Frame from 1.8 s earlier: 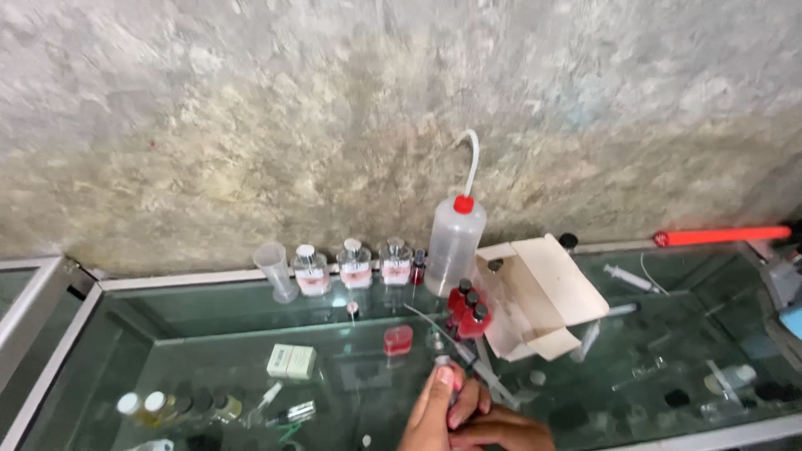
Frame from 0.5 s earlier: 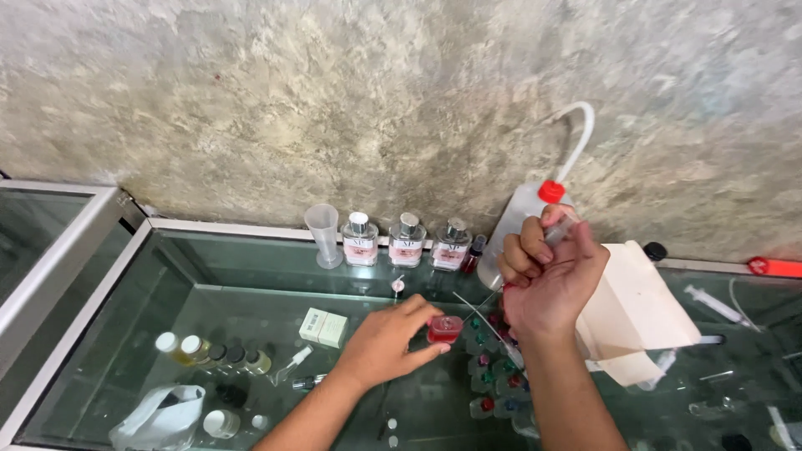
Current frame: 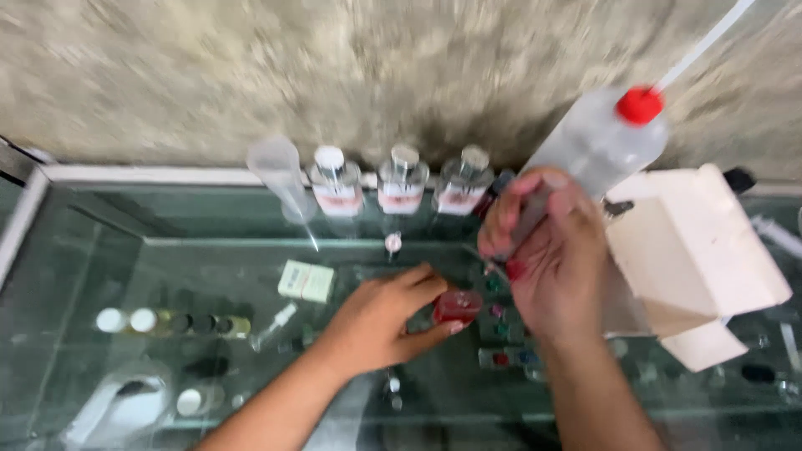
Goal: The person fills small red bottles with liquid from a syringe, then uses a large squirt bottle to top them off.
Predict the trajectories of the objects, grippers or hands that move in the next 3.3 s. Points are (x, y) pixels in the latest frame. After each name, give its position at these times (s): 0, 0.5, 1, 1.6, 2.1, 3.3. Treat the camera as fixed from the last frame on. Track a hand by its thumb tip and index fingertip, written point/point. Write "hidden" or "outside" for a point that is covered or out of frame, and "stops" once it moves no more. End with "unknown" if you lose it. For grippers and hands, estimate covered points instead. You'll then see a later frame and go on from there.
clear plastic syringe with needle: (529, 222) (544, 219) (570, 233) (589, 252) (572, 250) (573, 241)
left hand: (460, 323)/(453, 306) (455, 329)/(450, 305) (456, 338)/(454, 312) (458, 334)/(457, 319) (458, 334)/(458, 315) (454, 339)/(452, 322)
right hand: (562, 193)/(524, 194) (586, 184)/(543, 165) (640, 205)/(595, 159) (683, 205)/(584, 234) (624, 209)/(604, 231) (652, 207)/(567, 179)

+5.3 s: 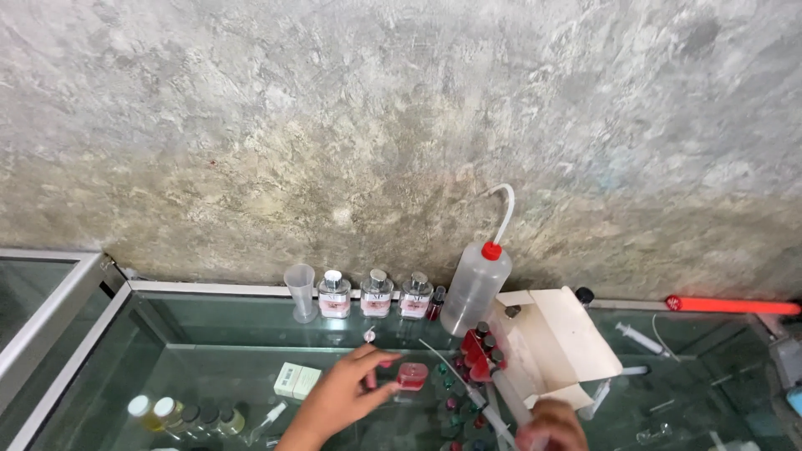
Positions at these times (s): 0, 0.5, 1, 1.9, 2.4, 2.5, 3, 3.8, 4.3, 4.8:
clear plastic syringe with needle: (536, 440) (428, 421) (453, 430) (464, 432) (463, 421) (464, 420) (462, 416) (456, 425) stops
large squirt bottle with red cap: (475, 288) (475, 288) (475, 288) (475, 288) (475, 288) (475, 288) (475, 288) (475, 288) (483, 297) (511, 286)
left hand: (397, 389)/(403, 362) (416, 373)/(435, 388) (442, 386)/(457, 422) (419, 402)/(409, 373) (419, 401)/(412, 381) (418, 400)/(412, 380) (418, 398)/(413, 377) (418, 396)/(415, 377) (415, 393)/(412, 377) (404, 389)/(405, 372)

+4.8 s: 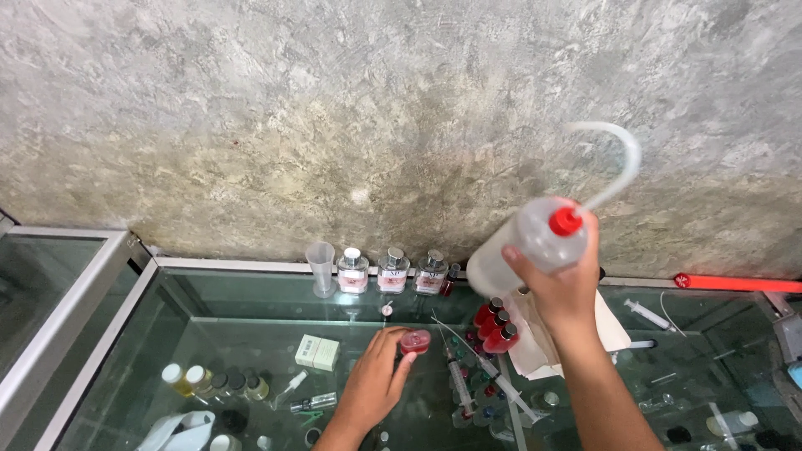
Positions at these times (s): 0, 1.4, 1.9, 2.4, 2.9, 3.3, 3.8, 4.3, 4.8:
small red glass bottle: (415, 342) (417, 298) (417, 298) (419, 301) (421, 303) (423, 306) (417, 369) (419, 365) (418, 353)
large squirt bottle with red cap: (526, 247) (470, 385) (469, 382) (469, 384) (469, 388) (469, 389) (541, 268) (516, 241) (498, 253)
left hand: (414, 351)/(415, 336) (410, 309)/(419, 286) (410, 309)/(420, 285) (411, 311)/(420, 287) (413, 314)/(424, 292) (414, 319)/(423, 294) (417, 382)/(415, 361) (419, 387)/(417, 359) (418, 374)/(415, 350)
right hand: (506, 253)/(556, 205) (441, 392)/(466, 339) (441, 391)/(467, 338) (442, 391)/(466, 339) (440, 392)/(467, 342) (442, 395)/(466, 344) (533, 248)/(578, 219) (506, 214)/(545, 203) (483, 236)/(522, 220)

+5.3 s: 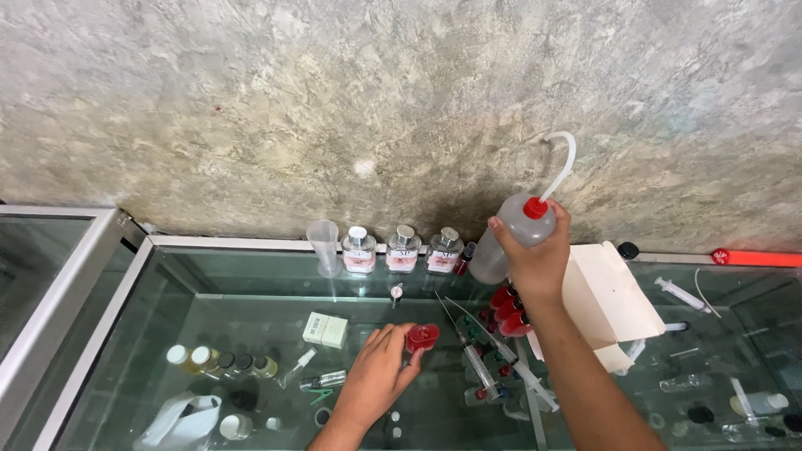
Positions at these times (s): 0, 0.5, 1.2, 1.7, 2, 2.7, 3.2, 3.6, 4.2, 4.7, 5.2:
small red glass bottle: (421, 337) (422, 338) (421, 337) (426, 337) (438, 334) (439, 340) stops
silver spray pump cap with tube: (396, 293) (396, 293) (396, 293) (396, 293) (396, 293) (403, 296) (404, 294) (435, 312) (441, 327) (436, 330) (431, 332)
left hand: (421, 356)/(417, 331) (421, 356)/(418, 331) (421, 353)/(417, 331) (420, 352)/(418, 329) (384, 321)/(381, 306) (405, 302)/(400, 290) (401, 299)/(400, 284) (420, 316)/(437, 303) (440, 330)/(451, 317) (439, 329)/(455, 320) (444, 333)/(450, 315)
right hand: (493, 220)/(539, 203) (490, 220)/(540, 204) (494, 235)/(560, 210) (422, 347)/(423, 323) (431, 340)/(435, 320) (418, 340)/(432, 324) (418, 340)/(432, 322) (418, 340)/(431, 313) (422, 342)/(429, 318) (424, 342)/(434, 321) (421, 350)/(432, 319)

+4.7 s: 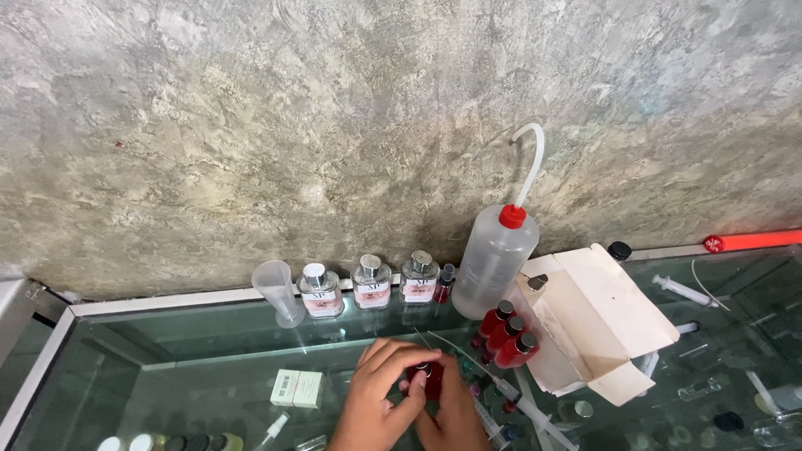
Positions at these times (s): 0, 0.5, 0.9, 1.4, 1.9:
small red glass bottle: (427, 381) (426, 382) (420, 382) (461, 395) (497, 372)
silver spray pump cap with tube: (422, 370) (418, 372) (415, 375) (461, 384) (497, 362)
left hand: (424, 369)/(441, 356) (430, 373)/(435, 352) (418, 377)/(421, 348) (480, 402)/(491, 355) (503, 383)/(499, 358)
right hand: (413, 384)/(421, 358) (410, 392)/(418, 356) (405, 388)/(413, 357) (449, 408)/(460, 368) (503, 444)/(532, 392)

